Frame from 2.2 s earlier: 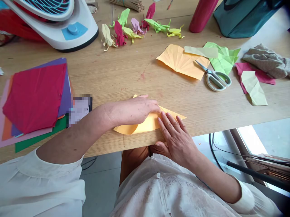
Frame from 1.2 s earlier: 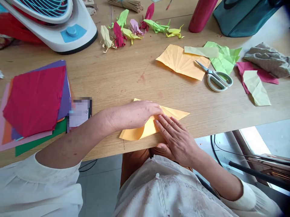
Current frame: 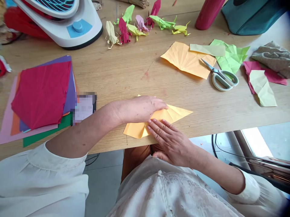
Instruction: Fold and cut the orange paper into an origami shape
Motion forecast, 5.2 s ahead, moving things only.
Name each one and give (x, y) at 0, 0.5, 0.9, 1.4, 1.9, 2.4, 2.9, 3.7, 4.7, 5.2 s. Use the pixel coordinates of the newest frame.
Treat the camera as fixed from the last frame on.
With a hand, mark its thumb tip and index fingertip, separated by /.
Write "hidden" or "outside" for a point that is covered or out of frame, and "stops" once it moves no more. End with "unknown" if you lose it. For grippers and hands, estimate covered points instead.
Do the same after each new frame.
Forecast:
folded orange paper: (156, 115) (155, 118) (157, 115) (149, 108) (148, 104) (150, 105) (150, 125) (167, 92) (153, 80) (147, 80)
left hand: (154, 111)/(164, 113) (150, 109)/(166, 112) (153, 111)/(165, 115) (164, 123)/(166, 115) (170, 126)/(168, 107) (163, 128)/(163, 109) (150, 145)/(164, 133) (120, 98)/(139, 84) (139, 79)/(134, 77) (132, 81)/(118, 84)
right hand: (151, 158)/(147, 127) (140, 191)/(128, 164) (152, 152)/(152, 126) (162, 183)/(154, 171) (169, 137)/(170, 115) (167, 146)/(171, 121) (180, 153)/(167, 144) (196, 103)/(187, 85) (159, 77)/(155, 79) (159, 75)/(162, 72)

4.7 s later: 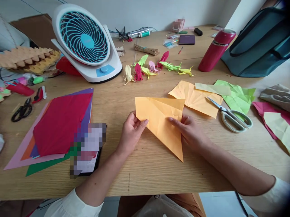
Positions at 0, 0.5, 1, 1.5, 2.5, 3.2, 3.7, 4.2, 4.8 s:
folded orange paper: (162, 119) (157, 119) (157, 119) (157, 122) (159, 121) (160, 118) stops
left hand: (149, 119)/(145, 114) (142, 119)/(129, 121) (146, 121)/(144, 117) (146, 122)/(146, 117) (143, 122)/(140, 110) (138, 121)/(138, 113) (137, 121)/(137, 116) (136, 122)/(136, 116) (135, 121)/(137, 119)
right hand: (168, 118)/(164, 116) (168, 117)/(171, 112) (170, 116)/(179, 114) (167, 120)/(165, 117) (172, 120)/(170, 112) (175, 118)/(173, 109) (177, 118)/(175, 113) (180, 117)/(178, 114) (180, 118)/(178, 113)

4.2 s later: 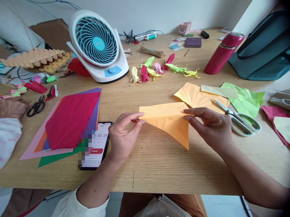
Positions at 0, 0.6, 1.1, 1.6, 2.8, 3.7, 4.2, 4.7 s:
folded orange paper: (168, 119) (168, 119) (168, 118) (170, 115) (170, 113) (168, 116) (163, 118) (165, 165)
left hand: (143, 120)/(144, 115) (142, 119)/(144, 117) (140, 120)/(143, 118) (140, 121)/(142, 118) (139, 121)/(142, 119) (138, 120)/(141, 119) (134, 115)/(136, 116) (142, 113)/(136, 114)
right hand: (186, 118)/(184, 114) (186, 118)/(185, 114) (186, 117)/(185, 114) (187, 116)/(185, 109) (190, 114)/(191, 110) (190, 115)/(191, 116) (190, 119)/(190, 121) (196, 158)/(201, 160)

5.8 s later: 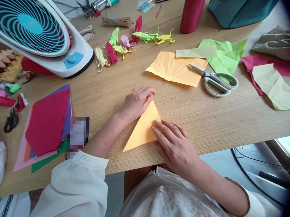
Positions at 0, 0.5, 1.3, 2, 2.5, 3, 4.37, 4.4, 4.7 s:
folded orange paper: (144, 128) (135, 140) (143, 134) (145, 134) (147, 134) (147, 135) (142, 129) stops
left hand: (150, 98)/(154, 96) (142, 108)/(148, 106) (149, 141)/(150, 121) (151, 142)/(149, 121) (150, 141)/(150, 120) (152, 142)/(151, 120) (161, 187)/(161, 144) stops
right hand: (156, 143)/(151, 129) (158, 157)/(152, 139) (153, 158)/(148, 147) (162, 165)/(155, 159) (163, 166)/(158, 158) (166, 166)/(159, 159) (165, 164)/(157, 156) stops

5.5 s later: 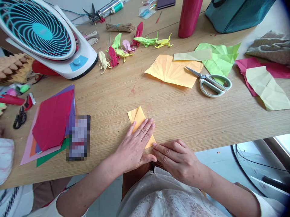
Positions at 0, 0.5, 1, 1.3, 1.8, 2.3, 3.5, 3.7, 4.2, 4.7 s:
folded orange paper: (140, 125) (142, 132) (139, 134) (138, 135) (137, 137) (137, 137) (142, 133) (141, 135) (138, 135) (141, 134)
left hand: (159, 163)/(155, 125) (157, 144)/(156, 111) (142, 112)/(145, 103) (142, 114)/(141, 111) (135, 114)/(136, 114) (137, 111)/(138, 110) (152, 130)/(145, 111) (154, 126)/(143, 106) (147, 102)/(136, 88) (148, 130)/(147, 114)

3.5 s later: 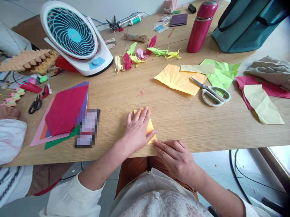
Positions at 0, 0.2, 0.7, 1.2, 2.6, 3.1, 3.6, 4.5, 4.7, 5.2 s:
folded orange paper: (145, 130) (144, 132) (141, 132) (144, 130) (142, 130) (143, 131) (142, 135) (141, 114) (141, 113) (142, 109)
left hand: (154, 129)/(150, 111) (156, 125)/(149, 106) (152, 103)/(144, 90) (151, 128)/(151, 114) (143, 126)/(151, 108) (145, 122)/(145, 105) (146, 122)/(140, 110) (126, 101)/(126, 98) (125, 102)/(127, 99) (131, 100)/(131, 98)
right hand: (160, 155)/(154, 148) (161, 154)/(154, 148) (161, 156)/(153, 149) (161, 155)/(154, 149) (162, 153)/(148, 141) (166, 147)/(156, 138) (164, 143)/(157, 138) (150, 112)/(159, 116) (151, 108)/(159, 114) (150, 109)/(152, 109)

